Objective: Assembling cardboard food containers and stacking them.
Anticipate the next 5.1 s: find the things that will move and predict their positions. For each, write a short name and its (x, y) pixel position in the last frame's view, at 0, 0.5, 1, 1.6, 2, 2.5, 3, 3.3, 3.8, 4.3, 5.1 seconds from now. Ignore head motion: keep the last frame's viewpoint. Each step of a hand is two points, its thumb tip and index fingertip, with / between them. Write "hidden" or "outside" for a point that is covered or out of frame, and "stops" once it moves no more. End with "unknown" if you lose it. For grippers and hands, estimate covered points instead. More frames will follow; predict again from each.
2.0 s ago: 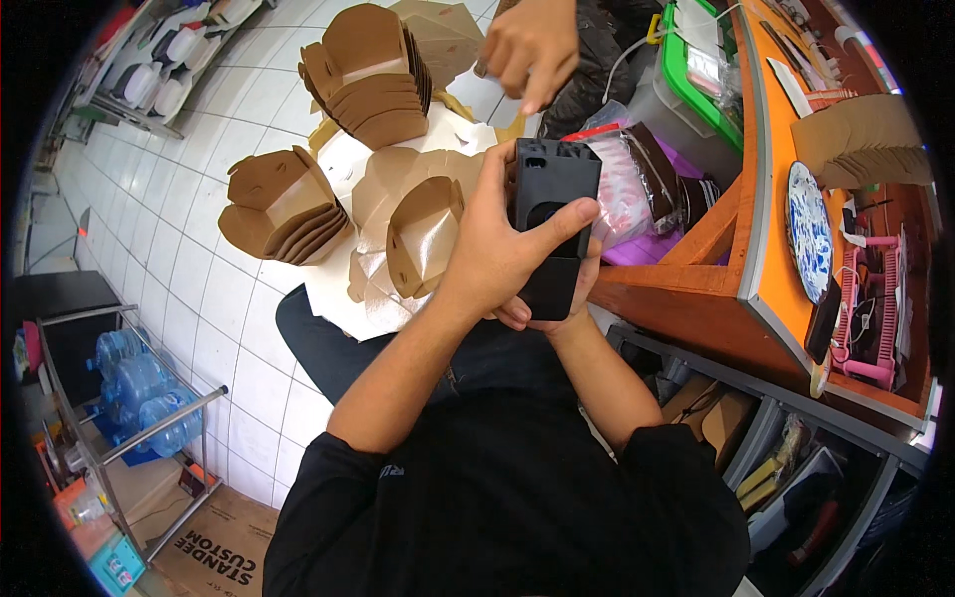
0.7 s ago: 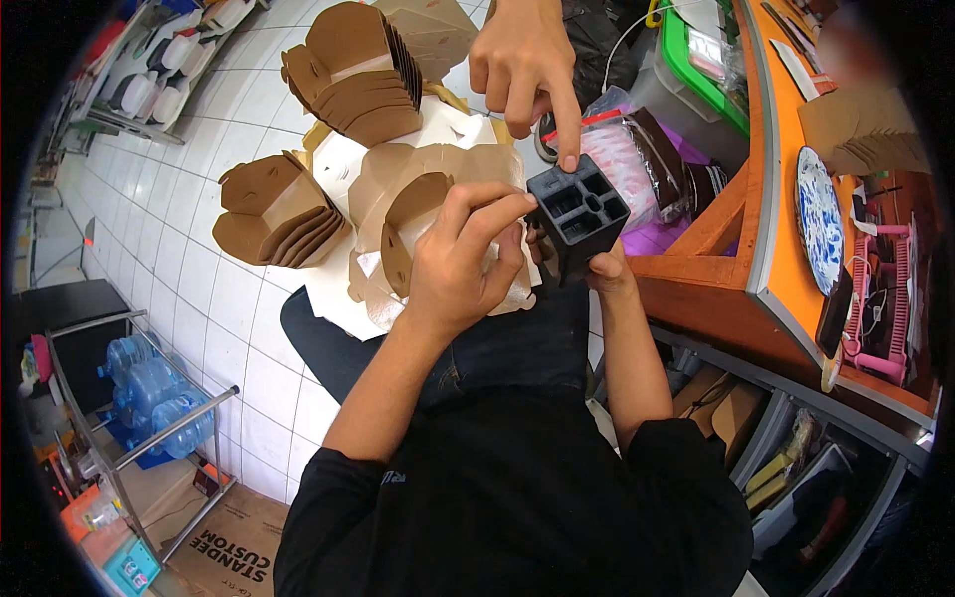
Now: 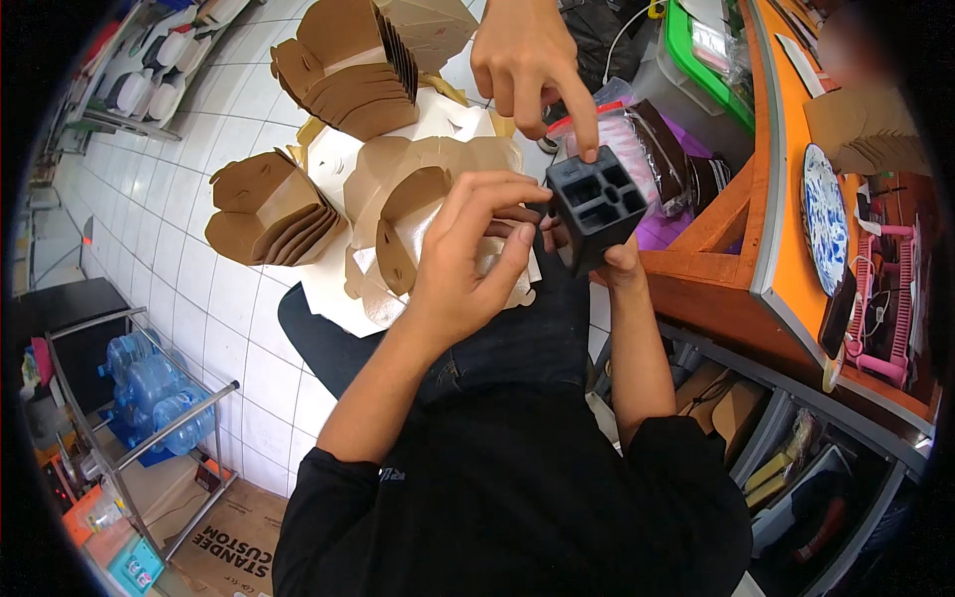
black rectangular device: (595, 212) (577, 251) (560, 244) (575, 218) (598, 212) (795, 53) (705, 32) (706, 33) outside hidden hidden
single folded cardboard food box: (406, 227) (406, 227) (406, 227) (406, 227) (406, 227) (406, 227) (406, 227) (406, 227) (406, 227) (406, 227) (342, 317)
left hand: (521, 228)/(531, 193) (580, 257)/(565, 169) (571, 221)/(546, 165) (570, 211)/(561, 155) (570, 211)/(562, 139) (488, 387)/(495, 366) (360, 343)/(346, 325) unknown
right hand: (605, 254)/(560, 188) (625, 244)/(534, 251) (601, 237)/(532, 242) (612, 216)/(547, 218) (625, 209)/(565, 212) (782, 29)/(799, 56) (685, 9)/(678, 24) (694, 12)/(684, 16) outside (543, 157)/(536, 119) (442, 348)/(420, 215)

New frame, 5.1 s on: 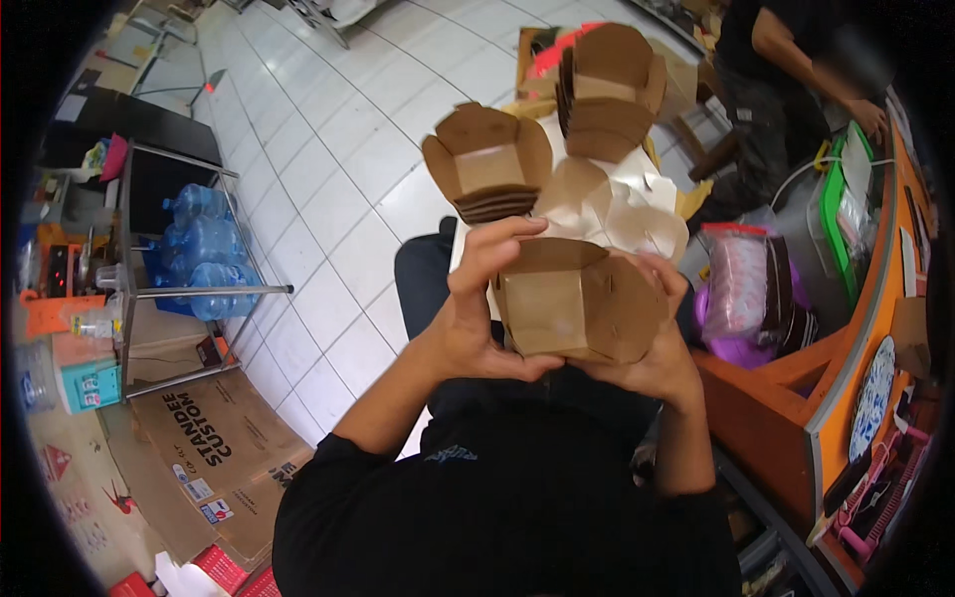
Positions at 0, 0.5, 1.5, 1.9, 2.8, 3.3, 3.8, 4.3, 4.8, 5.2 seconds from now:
single folded cardboard food box: (575, 301) (531, 258) (494, 117) (474, 135) (470, 138) (465, 137) (464, 138) (436, 143) (429, 148) (461, 152)
short stack of nested cardboard boxes: (488, 164) (488, 164) (479, 198) (485, 196) (473, 194) (469, 189) (467, 189) (451, 192) (455, 196) (471, 187)
left hand: (558, 358)/(511, 249) (603, 312)/(559, 357) (488, 219)/(477, 196) (463, 220)/(440, 174) (446, 200)/(401, 116) (440, 199)/(413, 119) (427, 205)/(423, 182) (430, 204)/(440, 190) (435, 212)/(436, 201) (420, 207)/(363, 121)
right hand: (574, 363)/(629, 251) (581, 368)/(633, 289) (542, 125)/(531, 98) (537, 162)/(514, 134) (517, 177)/(511, 154) (501, 177)/(507, 158) (493, 190)/(506, 182) (457, 113)/(487, 66) (453, 140)/(462, 108) (601, 144)/(631, 68)

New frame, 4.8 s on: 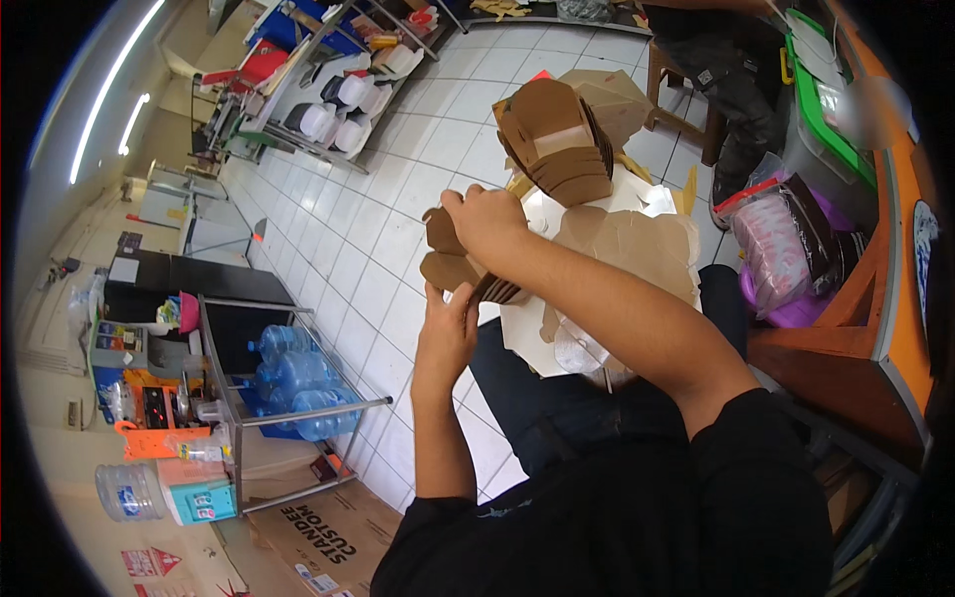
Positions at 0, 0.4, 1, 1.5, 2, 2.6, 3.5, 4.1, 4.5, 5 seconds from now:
single folded cardboard food box: (452, 251) (475, 246) (485, 252) (473, 258) (510, 241) hidden hidden hidden hidden hidden
short stack of nested cardboard boxes: (486, 282) (494, 272) (504, 271) (498, 271) (525, 260) (529, 263) (510, 262) (504, 276) (495, 290) (490, 335)
tall stack of nested cardboard boxes: (555, 142) (555, 142) (558, 136) (552, 142) (636, 66) (585, 123) (539, 144) (482, 175) (498, 181) (548, 227)
left hand: (475, 301)/(473, 292) (462, 301)/(389, 249) (521, 300)/(448, 275) (535, 292)/(443, 281) (563, 281)/(480, 263) (581, 278)/(515, 259) (570, 268)/(471, 232) (506, 269)/(465, 244) (519, 283)/(464, 244) (466, 299)/(461, 226)
right hand: (471, 236)/(468, 206) (577, 192)/(558, 118) (589, 185)/(579, 129) (609, 169)/(598, 157) (710, 72)/(697, 57) (597, 79)/(600, 64) (545, 144)/(554, 109) (463, 180)/(462, 145) (496, 197)/(489, 176) (575, 316)/(560, 303)

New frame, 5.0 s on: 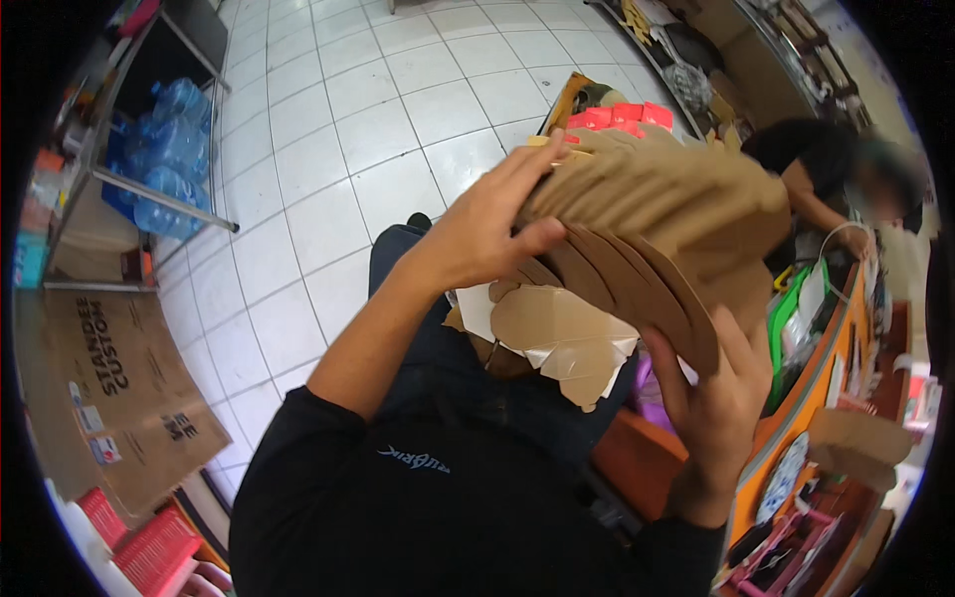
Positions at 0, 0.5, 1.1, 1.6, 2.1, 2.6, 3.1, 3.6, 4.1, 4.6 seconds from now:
short stack of nested cardboard boxes: (525, 272) (530, 267) (538, 263) (525, 261) (515, 243) hidden hidden hidden hidden hidden
tall stack of nested cardboard boxes: (657, 239) (674, 251) (679, 291) (658, 235) (569, 134) (515, 134) (491, 159) (453, 151) (471, 154) (495, 113)
left hand: (567, 230)/(567, 149) (571, 195)/(586, 175) (555, 196)/(584, 178) (544, 177)/(562, 169) (519, 218)/(521, 152) (482, 248)/(489, 203) (475, 265)/(480, 215) (433, 247)/(432, 215) (449, 215)/(448, 171) (430, 209)/(429, 140)
right hand: (652, 333)/(672, 321) (710, 346)/(720, 322) (690, 394)/(706, 383) (671, 304)/(699, 280) (615, 224)/(680, 153) (530, 243)/(668, 115) (533, 265)/(631, 119) (504, 267)/(581, 126) (496, 266)/(588, 147) (552, 321)/(664, 216)

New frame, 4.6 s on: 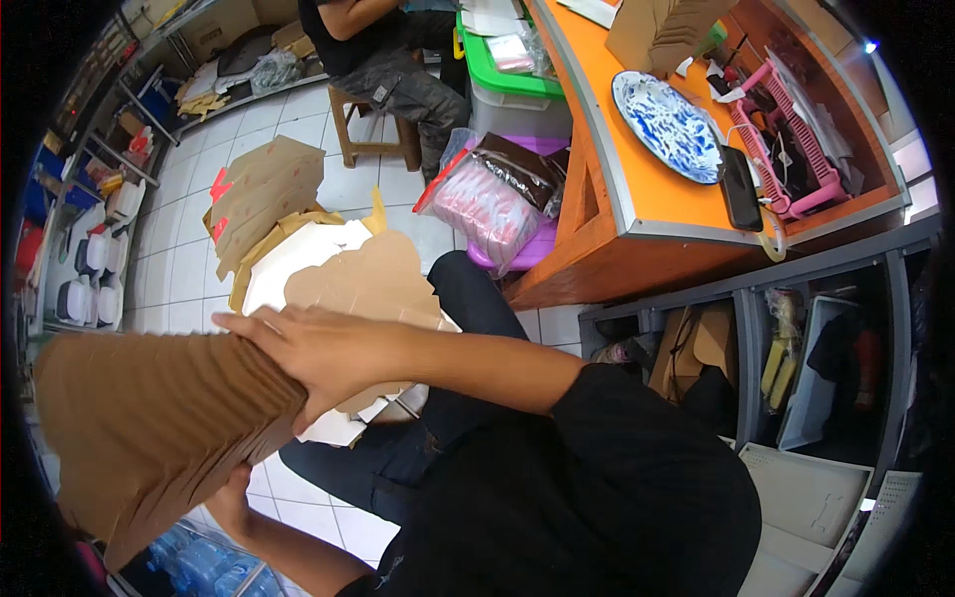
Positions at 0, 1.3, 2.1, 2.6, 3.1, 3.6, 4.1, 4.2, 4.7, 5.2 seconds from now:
tall stack of nested cardboard boxes: (164, 425) (220, 377) (213, 414) (224, 427) (240, 418) (236, 431) (243, 430) (247, 432) (240, 431) (239, 426)
tall stack of nested cardboard boxes: (664, 33) outside (119, 244) (137, 252) (147, 308) (105, 399) (88, 403) (87, 409) (92, 403) (85, 455)
left hand: (238, 462)/(201, 433) (273, 434)/(217, 403) (261, 400)/(154, 410) (263, 403)/(163, 417) (251, 395)/(151, 398) (171, 443)/(150, 395) (184, 458)/(159, 408) (189, 463)/(162, 410) (188, 453)/(160, 400) (207, 456)/(164, 420)
right hand: (307, 430)/(221, 320) outside (175, 153)/(134, 210) (126, 262)/(143, 200) (133, 295)/(102, 218) (140, 399)/(81, 287) (199, 391)/(193, 380) (203, 397)/(197, 386) (202, 376)/(187, 349) (227, 447)/(166, 374)

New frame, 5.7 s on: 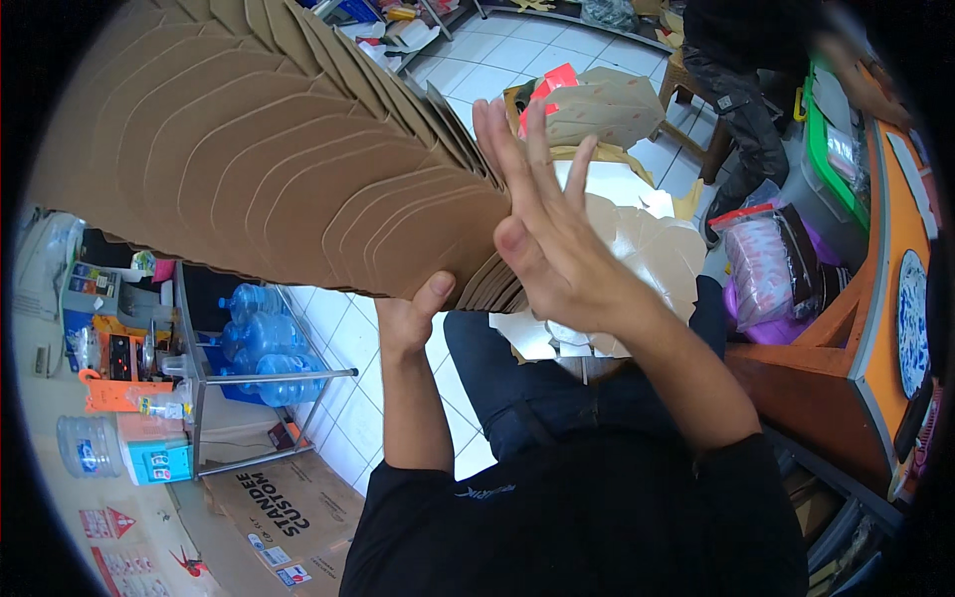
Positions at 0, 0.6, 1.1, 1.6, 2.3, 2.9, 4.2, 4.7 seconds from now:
tall stack of nested cardboard boxes: (489, 287) (504, 271) (498, 273) (494, 251) (492, 238) (475, 263) (496, 259) (511, 263)
tall stack of nested cardboard boxes: (276, 164) (281, 146) (324, 143) (465, 43) (465, 24) (435, 75) (323, 116) (305, 140)
left hand: (446, 276)/(419, 214) (465, 259)/(426, 207) (452, 242)/(422, 183) (528, 266)/(436, 189) (517, 254)/(449, 174) (495, 256)/(446, 183) (498, 307)/(474, 257) (484, 280)/(463, 248)
right hand: (479, 242)/(507, 108) (390, 230)/(396, 4) (451, 190)/(449, 28) (563, 135)/(545, 53) (540, 141)/(531, 5) (423, 167)/outside (433, 240)/(420, 37) (409, 247)/(391, 64)

